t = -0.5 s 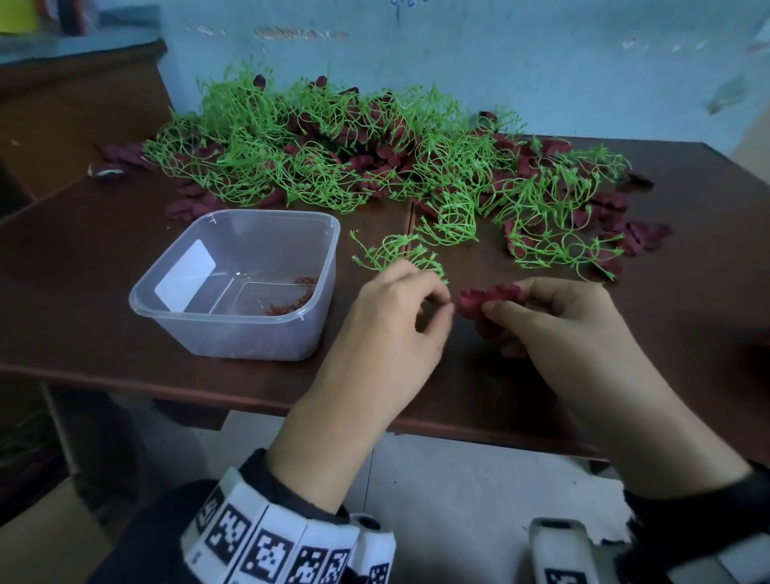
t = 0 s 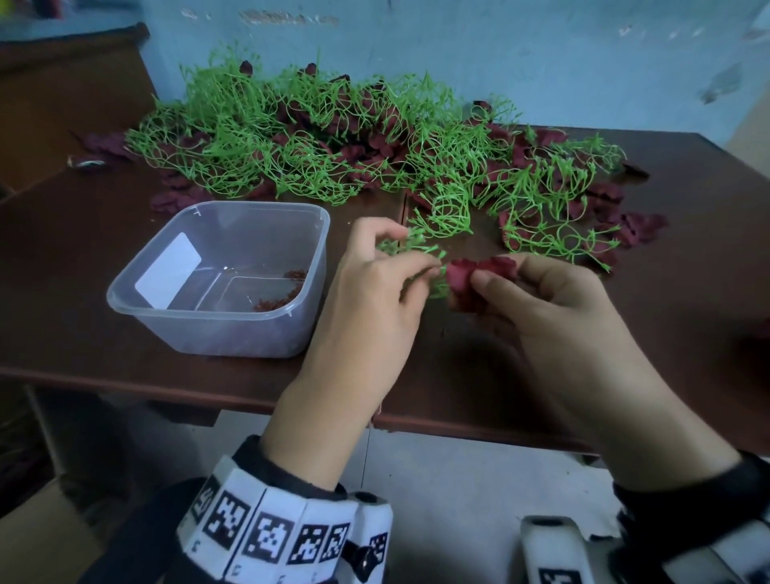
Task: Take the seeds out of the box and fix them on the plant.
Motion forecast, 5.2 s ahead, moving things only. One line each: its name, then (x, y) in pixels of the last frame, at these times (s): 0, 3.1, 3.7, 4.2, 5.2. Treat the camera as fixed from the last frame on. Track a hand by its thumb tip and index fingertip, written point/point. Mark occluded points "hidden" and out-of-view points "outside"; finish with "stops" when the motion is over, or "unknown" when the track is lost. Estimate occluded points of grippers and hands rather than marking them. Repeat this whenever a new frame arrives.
green plastic plant sprig: (416, 255) (412, 324) (415, 327) (416, 326) (401, 330)
dark red fabric leaf: (476, 281) hidden hidden (479, 286) (470, 297)
left hand: (425, 276)/(433, 265) (450, 277)/(463, 269) (449, 276)/(465, 266) (447, 275)/(461, 259) (453, 276)/(454, 201)

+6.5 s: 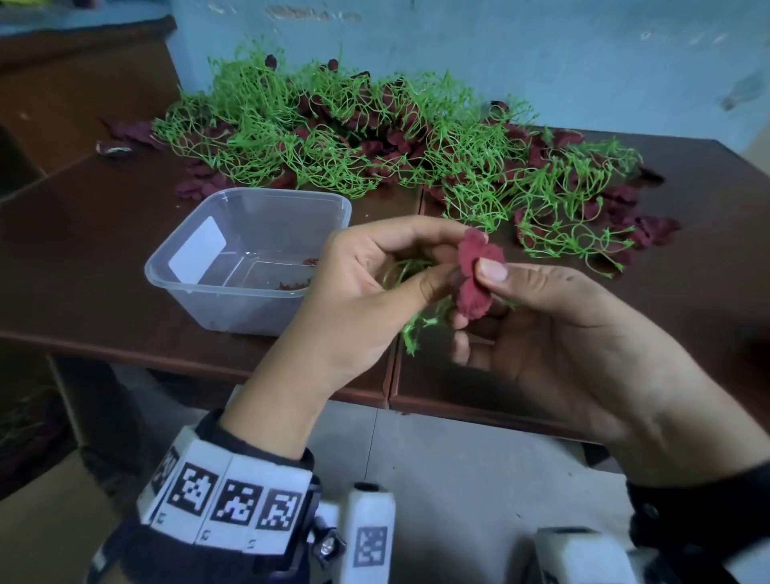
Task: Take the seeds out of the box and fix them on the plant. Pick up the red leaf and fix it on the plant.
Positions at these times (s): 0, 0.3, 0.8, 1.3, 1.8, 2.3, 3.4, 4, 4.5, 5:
green plastic plant sprig: (416, 307) (432, 286) (434, 253) (442, 271) (403, 236) stops
dark red fabric leaf: (478, 272) (440, 208) (441, 234) (442, 255) (413, 312) (413, 312) (413, 312) hidden hidden hidden
left hand: (465, 270)/(481, 236) (430, 219)/(415, 200) (396, 227)/(395, 222) (449, 278)/(457, 250) (314, 199)/(330, 209) (296, 263)/(309, 276) (338, 200)/(354, 196) (460, 284)/(474, 284) (448, 305)/(455, 307) (449, 303)/(457, 303)
right hand: (481, 272)/(464, 294) (500, 258)/(490, 275) (454, 329)/(455, 317) (457, 317)/(461, 321) (445, 323)/(449, 334) (437, 325)/(441, 337) (438, 326)/(436, 325) (554, 246)/(543, 238) (517, 233)/(541, 221) (553, 221)/(573, 229)

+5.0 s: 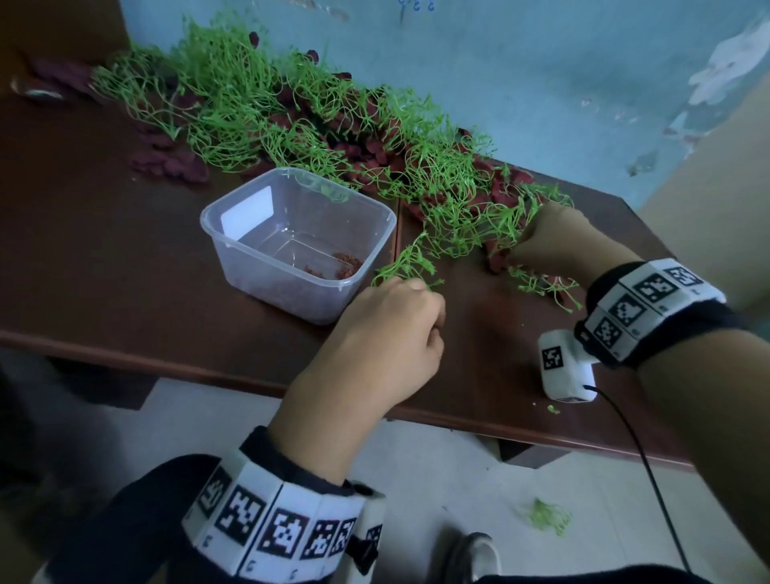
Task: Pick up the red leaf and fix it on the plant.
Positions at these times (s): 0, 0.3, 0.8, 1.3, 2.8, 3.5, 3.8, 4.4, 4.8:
dark red fabric leaf: hidden hidden hidden (501, 245) (472, 263) (473, 308) (482, 306) (473, 290) (475, 289)
left hand: (439, 320)/(442, 320) (442, 322)/(443, 318) (442, 320)/(445, 317) (441, 319)/(444, 315) (477, 292)/(451, 253) (474, 314)/(468, 298) (468, 308)/(480, 304) (459, 309)/(473, 299) (460, 308)/(474, 296)
right hand: (517, 254)/(532, 262) (503, 227)/(518, 241) (530, 263)/(524, 271) (514, 253)/(519, 269) (493, 262)/(494, 276) (501, 319)/(502, 319) (503, 318)/(512, 306) (483, 310)/(483, 303) (482, 306)/(484, 303)

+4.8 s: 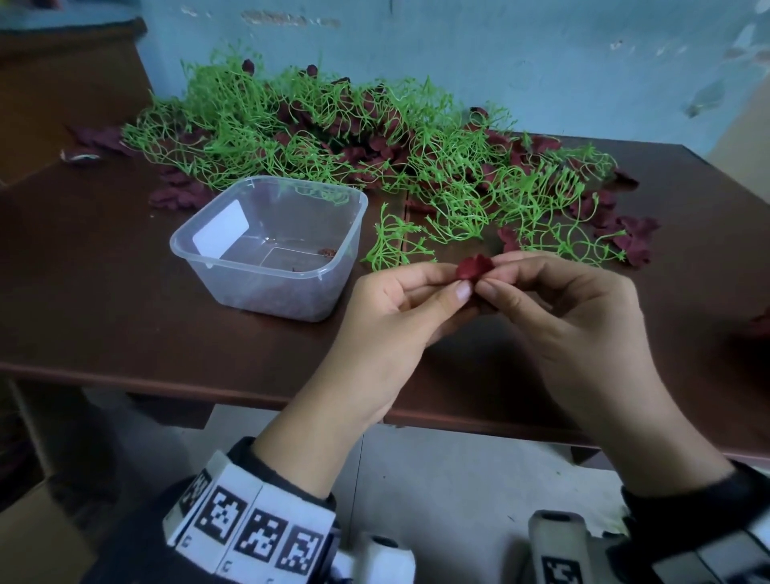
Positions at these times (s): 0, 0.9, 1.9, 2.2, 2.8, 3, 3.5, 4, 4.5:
left hand: (461, 294)/(476, 278) (462, 294)/(478, 278) (464, 291)/(479, 279) (463, 290)/(481, 280) (460, 292)/(477, 287) (452, 275)/(470, 283) (467, 282)/(483, 289) (465, 282)/(487, 292) (465, 294)/(476, 284)
right hand: (484, 288)/(485, 285) (487, 279)/(485, 286) (484, 286)/(483, 294) (479, 291)/(477, 302) (477, 291)/(474, 306) (479, 288)/(479, 304) (485, 282)/(479, 291) (481, 287)/(491, 277) (480, 284)/(478, 297)

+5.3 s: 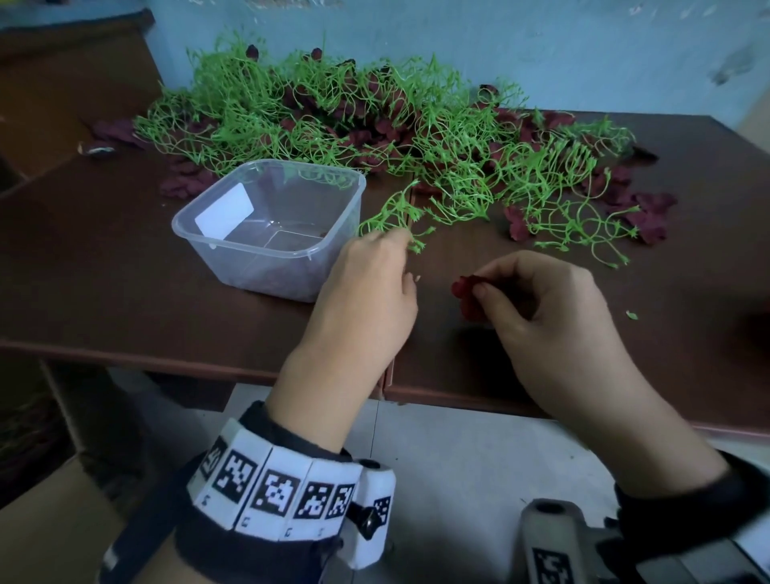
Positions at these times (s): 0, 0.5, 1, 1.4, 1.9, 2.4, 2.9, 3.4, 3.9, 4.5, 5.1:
green plastic plant sprig: (397, 219) (397, 219) (396, 217) (413, 221) (430, 244) (439, 273) (437, 255) (447, 265) (453, 276) (444, 272) (448, 293)
dark red fabric leaf: hidden hidden hidden hidden hidden (404, 267) (392, 199) (410, 203) (429, 208) (418, 199) (427, 216)
dark red fabric leaf: (470, 296) (466, 302) (466, 305) (470, 293) (482, 263) (488, 257) (486, 260) (497, 264) (497, 266) (506, 244) (492, 253)
left hand: (406, 267)/(412, 241) (393, 267)/(410, 247) (391, 260)/(395, 221) (397, 223)/(409, 215) (395, 221)/(411, 219) (408, 221)/(394, 249) (419, 267)/(428, 232) (439, 255)/(445, 247) (476, 262)/(478, 254) (454, 251)/(461, 248) (446, 246)/(456, 244)
right hand: (477, 288)/(466, 290) (474, 295)/(463, 299) (476, 297)/(465, 301) (478, 281)/(464, 283) (494, 258)/(476, 258) (496, 251)/(479, 254) (500, 255)/(485, 261) (500, 262)/(487, 270) (496, 264)/(481, 270) (514, 245)/(492, 242) (504, 256)/(482, 253)

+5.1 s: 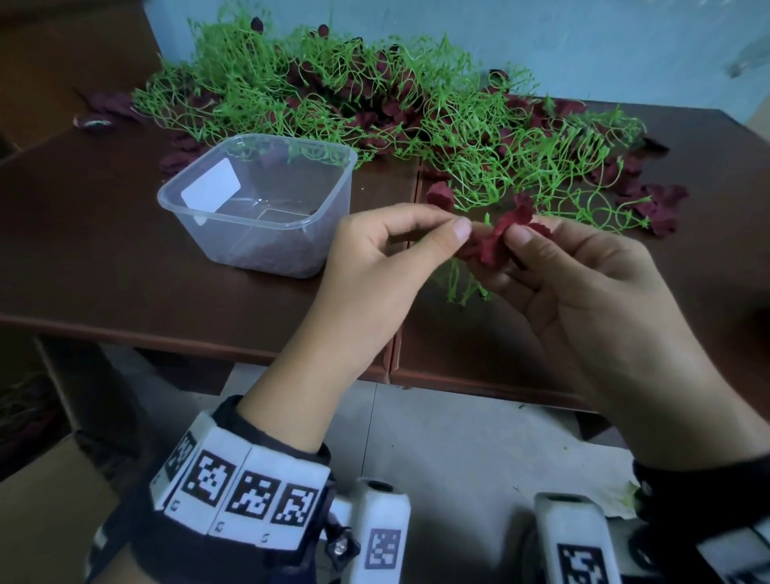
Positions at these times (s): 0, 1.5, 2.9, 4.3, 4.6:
green plastic plant sprig: (462, 275) (488, 285) (459, 260) (482, 287) (476, 284)
dark red fabric leaf: (440, 196) (466, 212) hidden (479, 190) (486, 194)
left hand: (459, 228)/(470, 226) (481, 281)/(482, 286) (463, 252)/(454, 242) (480, 242)/(492, 227) (485, 245)/(494, 230)
right hand: (520, 239)/(497, 236) (511, 244)/(507, 232) (515, 239)/(501, 233) (527, 235)/(519, 236) (522, 233)/(507, 242)

